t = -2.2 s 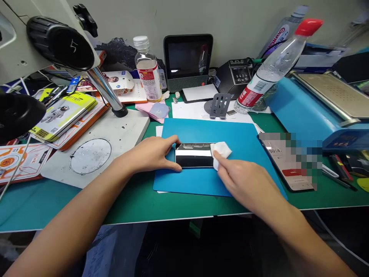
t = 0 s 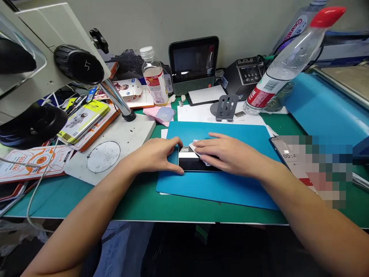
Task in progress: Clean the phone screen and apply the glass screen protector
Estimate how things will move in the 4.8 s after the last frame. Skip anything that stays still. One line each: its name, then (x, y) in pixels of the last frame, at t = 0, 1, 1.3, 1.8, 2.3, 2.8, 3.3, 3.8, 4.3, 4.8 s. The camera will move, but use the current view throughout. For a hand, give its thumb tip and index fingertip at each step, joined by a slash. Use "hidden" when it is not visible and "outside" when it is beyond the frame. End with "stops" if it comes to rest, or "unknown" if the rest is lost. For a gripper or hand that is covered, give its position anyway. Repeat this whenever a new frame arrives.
white cleaning cloth: (199, 151) (205, 162) (204, 162) (206, 151) (196, 151) (197, 144) (198, 146) (197, 147) (201, 142) (196, 142)
left hand: (185, 173)/(181, 149) (184, 174)/(181, 150) (184, 173)/(181, 150) (184, 174)/(181, 150) (197, 160)/(193, 147) (186, 145)/(185, 146) (199, 147)/(193, 147) (196, 141)/(198, 140) (185, 137)/(192, 139) (191, 139)/(184, 129)
right hand: (201, 159)/(189, 155) (197, 157)/(201, 157) (197, 157)/(201, 157) (201, 145)/(204, 147) (196, 144)/(197, 147) (203, 134)/(204, 139) (211, 135)/(202, 135) (200, 148)/(196, 145) (209, 135)/(207, 139) (204, 137)/(206, 136)

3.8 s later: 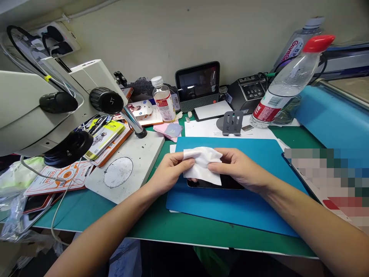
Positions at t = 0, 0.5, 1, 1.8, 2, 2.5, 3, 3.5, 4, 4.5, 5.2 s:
white cleaning cloth: (203, 165) (206, 160) (202, 159) (201, 159) (201, 159) (204, 166) (200, 161) (207, 163) (204, 173) (221, 171) (237, 173)
left hand: (201, 160)/(204, 157) (191, 155)/(198, 156) (197, 157)/(190, 147) (191, 153)/(194, 154) (191, 153)/(193, 154) (195, 163)/(198, 156) (189, 159)/(191, 162) (200, 184)/(212, 175) (225, 247)/(220, 182) (248, 221)/(230, 178) (276, 237)/(248, 180)
right hand: (206, 166)/(202, 162) (214, 153)/(212, 157) (209, 155)/(212, 153) (209, 152)/(208, 151) (209, 152)/(208, 153) (207, 157)/(206, 158) (211, 158)/(208, 161) (212, 155)/(206, 161) (220, 141)/(214, 144) (248, 118)/(231, 131) (259, 116)/(233, 131)

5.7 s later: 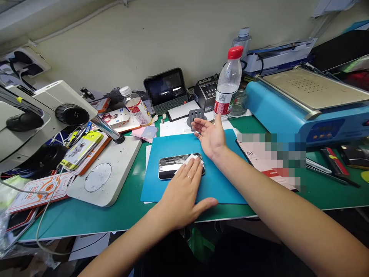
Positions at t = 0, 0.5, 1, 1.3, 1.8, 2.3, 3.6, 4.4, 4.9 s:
smartphone with black screen: (181, 166) (181, 166) (181, 166) (181, 166) (181, 166) (181, 166) (170, 165) (173, 146) (163, 157)
white cleaning cloth: (193, 160) (182, 158) (199, 168) (165, 160) (200, 164) (158, 163) hidden hidden (142, 162)
left hand: (218, 199)/(203, 163) (204, 191)/(193, 160) (219, 217)/(212, 176) (182, 188)/(176, 160) (239, 216)/(213, 168) (182, 190)/(166, 160) (160, 175)/(163, 159) (170, 159)/(173, 133) (163, 178)/(159, 137)
right hand: (224, 108)/(196, 120) (235, 110)/(200, 113) (236, 109)/(198, 112) (235, 109)/(198, 113) (230, 107)/(194, 115) (223, 107)/(188, 117) (168, 179)/(169, 159) (164, 160)/(166, 136) (165, 166)/(158, 141)

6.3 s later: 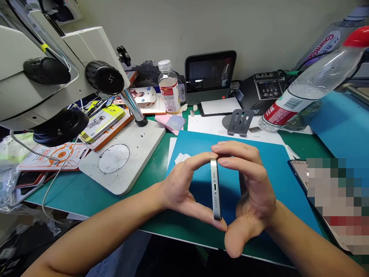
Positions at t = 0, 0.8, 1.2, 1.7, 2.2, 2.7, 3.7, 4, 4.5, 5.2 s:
smartphone with black screen: (216, 189) (218, 184) (220, 186) (221, 188) (220, 201) (221, 205) (221, 206) (222, 207) (221, 206) (221, 204)
left hand: (220, 249)/(219, 153) (221, 241)/(220, 152) (220, 244)/(221, 153) (222, 248)/(225, 155) (231, 256)/(228, 166) (231, 256)/(234, 172) (229, 259)/(235, 170) (229, 257)/(233, 172) (229, 261)/(232, 171) (229, 255)/(231, 168)
right hand: (223, 267)/(219, 164) (223, 255)/(221, 161) (221, 256)/(225, 163) (220, 261)/(228, 162) outside/(220, 171) outside/(221, 171) outside/(223, 176) outside/(224, 177) outside/(226, 178) (213, 271)/(226, 175)

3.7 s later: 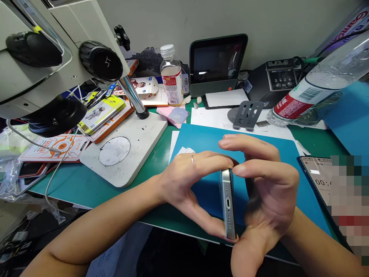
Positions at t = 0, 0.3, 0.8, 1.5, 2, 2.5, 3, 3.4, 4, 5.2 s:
smartphone with black screen: (228, 203) (228, 204) (228, 203) (227, 201) (224, 197) (216, 182) (205, 176) (211, 185) (229, 190) (229, 190)
white cleaning cloth: (186, 151) (186, 151) (186, 151) (186, 151) (186, 151) (186, 151) (186, 151) (186, 151) (181, 179) (223, 158)
clear glass screen protector: (234, 202) (235, 203) (235, 203) (238, 201) (238, 195) (231, 179) (237, 151) (232, 141) (237, 146) (237, 146)
left hand: (236, 259)/(248, 166) (236, 257)/(246, 168) (236, 261)/(246, 167) (236, 255)/(244, 163) (236, 250)/(241, 158) (230, 230)/(231, 152) (202, 193)/(197, 151) (197, 202)/(193, 166) (191, 169)/(194, 151) (222, 157)/(220, 135)
right hand: outside/(234, 172) outside/(235, 173) outside/(238, 175) (219, 272)/(238, 171) (228, 248)/(243, 163) (248, 230)/(242, 155) (367, 117)/(321, 110) (297, 119)/(298, 109) (287, 149)/(290, 122) (220, 153)/(218, 147)

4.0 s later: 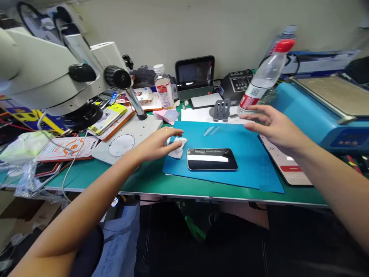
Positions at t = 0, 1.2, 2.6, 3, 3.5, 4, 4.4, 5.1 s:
white cleaning cloth: (177, 146) (197, 137) (190, 147) (200, 165) (209, 162) (212, 159) (190, 166) (202, 160)
left hand: (183, 146)/(185, 136) (203, 135)/(201, 121) (188, 152)/(196, 148) (212, 175)/(208, 151) (255, 186)/(226, 152) (275, 199)/(244, 149) (222, 186)/(197, 152) (249, 182)/(218, 148)
right hand: (240, 124)/(243, 109) (202, 132)/(200, 129) (205, 133)/(197, 127) (207, 132)/(199, 123) (206, 135)/(197, 122) (210, 130)/(199, 120) (214, 127)/(203, 112) (228, 126)/(207, 112)

